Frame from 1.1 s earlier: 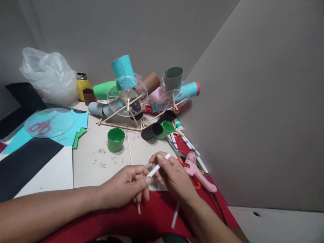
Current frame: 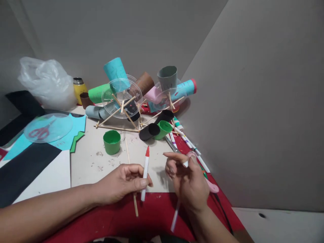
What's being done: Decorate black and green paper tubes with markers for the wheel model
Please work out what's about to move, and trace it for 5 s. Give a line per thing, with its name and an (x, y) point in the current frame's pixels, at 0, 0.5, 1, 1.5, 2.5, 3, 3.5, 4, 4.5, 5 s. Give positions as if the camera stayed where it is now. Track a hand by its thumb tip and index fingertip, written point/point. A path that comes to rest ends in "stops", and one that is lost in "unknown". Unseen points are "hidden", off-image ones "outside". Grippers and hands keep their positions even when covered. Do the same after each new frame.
white marker with red tip: (145, 173) (141, 171) (142, 171) (135, 167) (177, 149) (178, 168) (153, 160) (153, 163) (149, 161) (159, 158)
small white marker cap: (186, 164) (175, 181) (173, 184) (157, 169) (136, 166) stops
green paper tube: (112, 142) (112, 142) (112, 142) (112, 142) (112, 142) (112, 145) (128, 182) (128, 184) (127, 182) (132, 172)
left hand: (152, 181)/(149, 184) (150, 177)/(149, 176) (150, 177)/(152, 174) (147, 168)/(140, 172) (111, 136)/(105, 131) (119, 154)/(109, 124) (141, 191)/(139, 154) (142, 194)/(140, 159) (142, 195)/(138, 159) (140, 191)/(141, 166)
right hand: (187, 155)/(166, 155) (178, 178)/(164, 162) (172, 181)/(158, 163) (150, 167)/(160, 180) (170, 160)/(178, 149) (180, 177)/(178, 166) (146, 172)/(148, 160) (147, 171)/(146, 165) (142, 172)/(142, 164) (155, 167)/(154, 160)

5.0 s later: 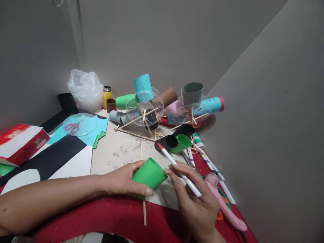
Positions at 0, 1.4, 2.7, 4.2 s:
white marker with red tip: (178, 169) (165, 186) (161, 187) (165, 184)
green paper tube: (149, 176) (142, 163) (140, 161) (141, 160)
left hand: (156, 195)/(157, 173) (149, 179)/(147, 161) (145, 179)/(144, 161) (147, 177)/(145, 157)
right hand: (172, 177)/(173, 169) (162, 186)/(157, 182) (161, 190)/(154, 185) (162, 183)/(158, 179)

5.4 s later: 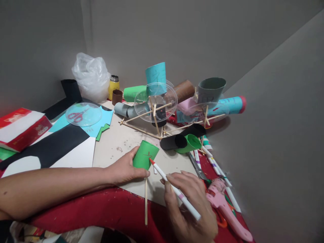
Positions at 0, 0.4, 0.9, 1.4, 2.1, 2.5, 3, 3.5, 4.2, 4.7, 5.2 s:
white marker with red tip: (173, 188) (168, 189) (159, 187) (177, 190) (175, 187) (176, 196) (181, 192) (179, 191) (179, 195) (195, 188) (192, 186)
green paper tube: (145, 157) (145, 157) (145, 156) (145, 156) (147, 158) (147, 157) (147, 158) (147, 158) (148, 161) (149, 161) (151, 160)
left hand: (152, 176)/(149, 155) (151, 176)/(150, 155) (156, 179)/(151, 155) (154, 175)/(150, 154) (152, 181)/(153, 156) (152, 180)/(152, 156) (153, 180)/(153, 156) (153, 181)/(153, 159) (152, 189)/(153, 160) (154, 184)/(155, 161) (152, 181)/(155, 161)
right hand: (168, 186)/(166, 181) (164, 189)/(161, 184) (158, 187)/(152, 183) (172, 187)/(170, 184) (171, 186)/(168, 182) (172, 190)/(166, 190) (174, 189)/(172, 186) (173, 187)/(170, 185) (174, 189)/(170, 194) (187, 183)/(185, 182) (183, 182)/(184, 179)

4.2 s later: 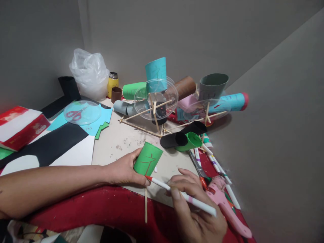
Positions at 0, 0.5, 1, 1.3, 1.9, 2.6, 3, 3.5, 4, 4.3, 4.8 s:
white marker with red tip: (179, 194) (196, 187) (193, 185) (191, 184) (194, 185) (195, 182) (193, 186) (196, 185) (202, 186) (196, 196) (190, 189)
left hand: (152, 188)/(153, 158) (154, 183)/(155, 159) (152, 180)/(155, 160) (152, 180)/(155, 161) (150, 177)/(155, 160) (147, 173)/(155, 159) (147, 175)/(156, 162) (147, 174)/(156, 162) (143, 170)/(155, 162) stops
right hand: (174, 188)/(169, 193) (187, 181)/(186, 181) (184, 180)/(184, 177) (182, 182)/(182, 178) (184, 181)/(184, 178) (186, 180)/(185, 178) (183, 182)/(184, 179) (187, 181)/(185, 179) (192, 181)/(192, 180) (186, 188)/(186, 186) (181, 184)/(180, 182)

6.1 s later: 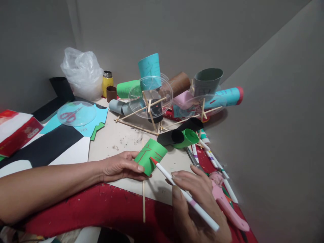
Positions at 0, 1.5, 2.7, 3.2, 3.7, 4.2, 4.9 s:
white marker with red tip: (181, 190) (181, 192) (186, 190) (190, 189) (193, 189) (191, 193) (193, 190)
right hand: (173, 186)/(169, 185) (174, 186)/(169, 186) (178, 185)/(176, 183) (180, 184)/(180, 182) (181, 184)/(182, 182) (181, 186)/(180, 186) (182, 185)/(182, 183)

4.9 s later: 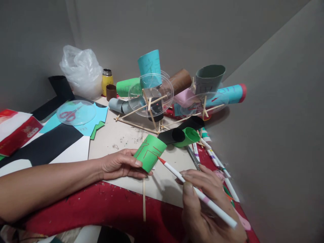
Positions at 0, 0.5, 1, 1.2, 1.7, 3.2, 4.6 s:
white marker with red tip: (194, 190) (194, 194) (185, 194) (191, 194) (194, 196) (189, 199) (194, 170)
green paper tube: (150, 153) (150, 154) (151, 157) (151, 156) (151, 155) (151, 155) (159, 167)
left hand: (143, 166)/(153, 160) (144, 168)/(153, 162) (145, 172)/(153, 164) (144, 170)/(153, 164) (144, 170)/(154, 163) (144, 170)/(153, 161) (144, 176)/(151, 154)
right hand: (183, 185)/(183, 182) (182, 187)/(180, 186) (178, 188)/(173, 188) (181, 188)/(178, 187) (182, 189)/(180, 187) (180, 189)/(177, 192) (181, 168)/(180, 163)

